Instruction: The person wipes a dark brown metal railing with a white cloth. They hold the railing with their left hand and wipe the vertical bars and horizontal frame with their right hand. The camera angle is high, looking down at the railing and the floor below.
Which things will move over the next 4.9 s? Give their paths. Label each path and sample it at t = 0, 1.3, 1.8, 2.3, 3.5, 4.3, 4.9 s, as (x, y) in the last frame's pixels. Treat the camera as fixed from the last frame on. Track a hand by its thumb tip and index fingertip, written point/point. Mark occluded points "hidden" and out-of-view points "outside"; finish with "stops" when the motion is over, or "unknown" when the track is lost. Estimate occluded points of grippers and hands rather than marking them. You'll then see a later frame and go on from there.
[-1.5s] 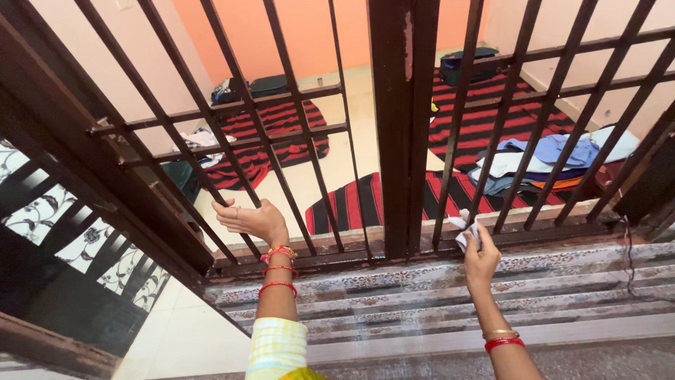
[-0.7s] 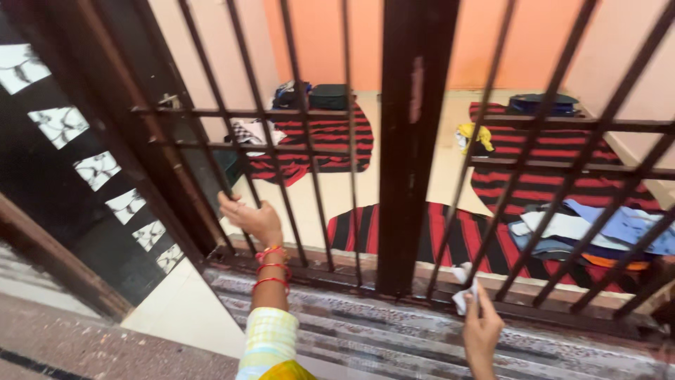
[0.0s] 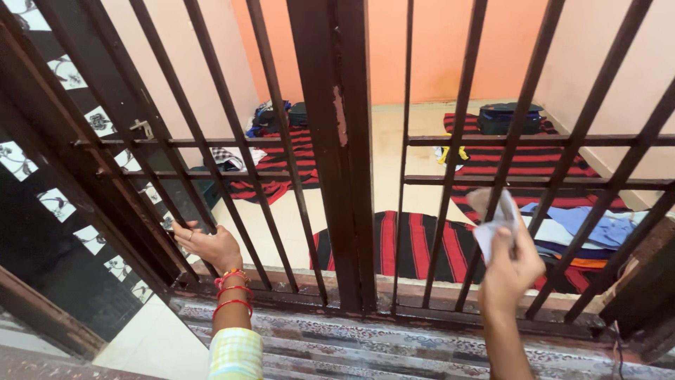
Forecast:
white cloth: (494, 220) (531, 287) (530, 203) (487, 298) (595, 216) (526, 296) (566, 343)
right hand: (502, 221)/(510, 198) (538, 311)/(547, 291) (555, 195)/(546, 192) (497, 291)/(498, 288) (613, 218)/(602, 232) (536, 296)/(529, 294) (555, 366)/(554, 355)

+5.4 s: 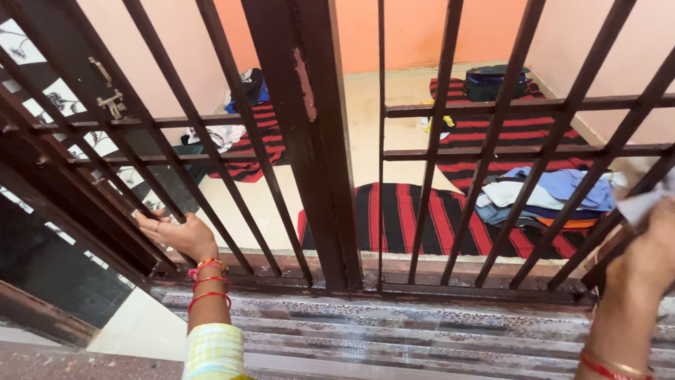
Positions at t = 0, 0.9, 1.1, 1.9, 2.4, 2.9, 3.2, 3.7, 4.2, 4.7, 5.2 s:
white cloth: (643, 192) (554, 263) (554, 295) (405, 284) (419, 292) (386, 294) (373, 289) (382, 291) (391, 296) (369, 242) (322, 180)
right hand: (667, 213)/(642, 213) (559, 276)/(548, 283) (524, 305)/(530, 287) (395, 296)/(397, 283) (412, 303)/(419, 286) (378, 302)/(385, 289) (366, 295)/(371, 285) (376, 298)/(380, 287) (384, 313)/(389, 292) (357, 274)/(365, 246) (291, 193)/(304, 167)

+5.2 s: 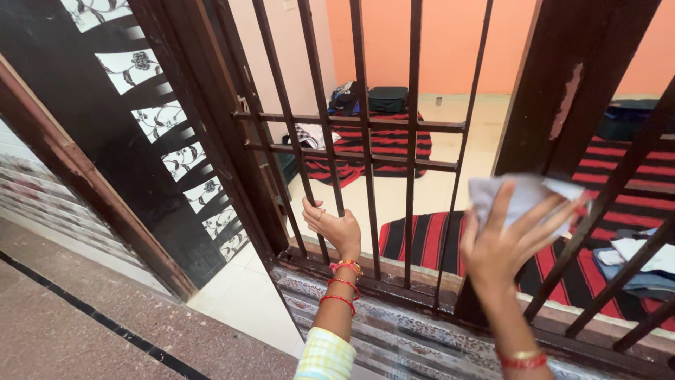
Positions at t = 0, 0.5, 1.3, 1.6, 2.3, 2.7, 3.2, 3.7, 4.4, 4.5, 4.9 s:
white cloth: (522, 201) (520, 234) (546, 184) (495, 296) (420, 288) (411, 214) (408, 241) (408, 279) (418, 230) (413, 250) (412, 289)
right hand: (469, 208)/(511, 183) (476, 225)/(558, 230) (490, 185)/(598, 184) (459, 282)/(530, 292) (407, 283)/(430, 252) (406, 200)/(406, 203) (397, 224)/(402, 227) (401, 259)/(399, 263) (435, 229)/(417, 209) (428, 242)/(413, 233) (407, 285)/(417, 279)

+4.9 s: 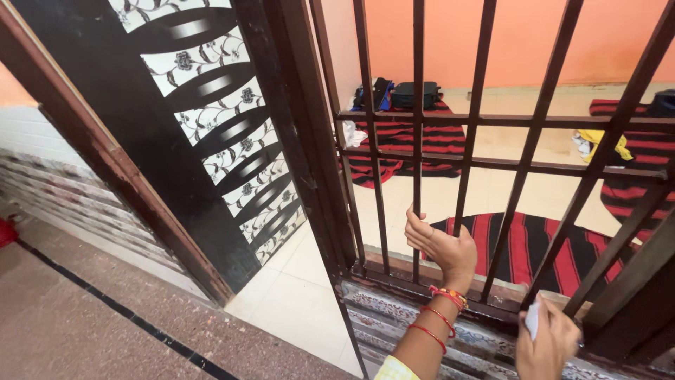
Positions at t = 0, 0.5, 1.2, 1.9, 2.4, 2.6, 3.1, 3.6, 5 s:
white cloth: (534, 318) (565, 279) (507, 233) (489, 303) (480, 302) (481, 304) (478, 326) (407, 281) (551, 282)
right hand: (527, 314)/(536, 306) (552, 284)/(586, 294) (518, 221)/(507, 215) (491, 321)/(499, 286) (435, 314)/(447, 291) (439, 303)/(450, 286) (494, 351)/(483, 315) (421, 297)/(424, 280) (547, 292)/(545, 284)

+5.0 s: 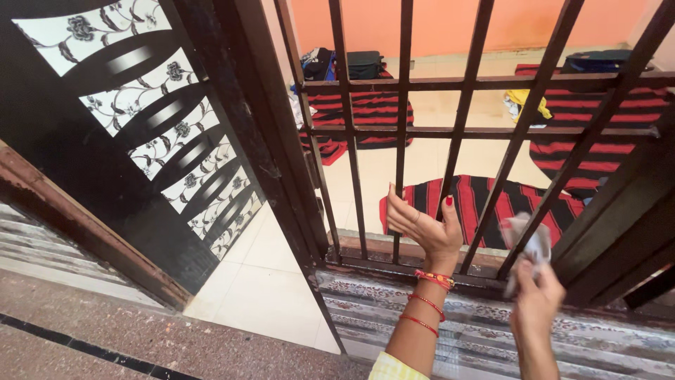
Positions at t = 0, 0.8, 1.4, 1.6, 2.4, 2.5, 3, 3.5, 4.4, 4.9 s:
white cloth: (526, 246) (513, 217) (487, 256) (486, 257) (482, 256) (485, 252) (491, 264) (479, 165) (439, 264) (420, 197)
left hand: (448, 195)/(388, 187) (444, 198)/(385, 191) (445, 200)/(390, 192) (405, 229)/(389, 219) (390, 243)/(397, 240) (389, 243)/(395, 243) stops
right hand: (524, 256)/(521, 248) (528, 208)/(518, 202) (496, 256)/(498, 253) (493, 254)/(499, 252) (500, 265)/(498, 253) (499, 271)/(493, 259) (482, 290)/(493, 269) (490, 165)/(484, 169) (436, 291)/(440, 267) (436, 201)/(428, 203)

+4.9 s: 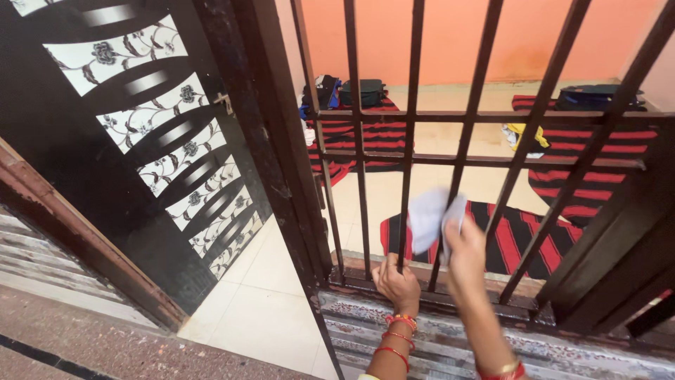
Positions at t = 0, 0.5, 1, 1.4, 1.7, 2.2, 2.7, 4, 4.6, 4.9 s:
white cloth: (433, 218) (423, 262) (432, 276) (492, 324) (658, 292) (616, 211) (554, 328) (555, 246) (576, 312) (574, 318)
right hand: (448, 222)/(441, 224) (437, 259)/(430, 251) (445, 293)/(444, 279) (506, 341)/(493, 334) (654, 321)/(640, 298) (606, 231)/(627, 203) (562, 346)/(566, 322) (566, 267)/(556, 259) (583, 327)/(570, 311) (588, 334)/(570, 314)

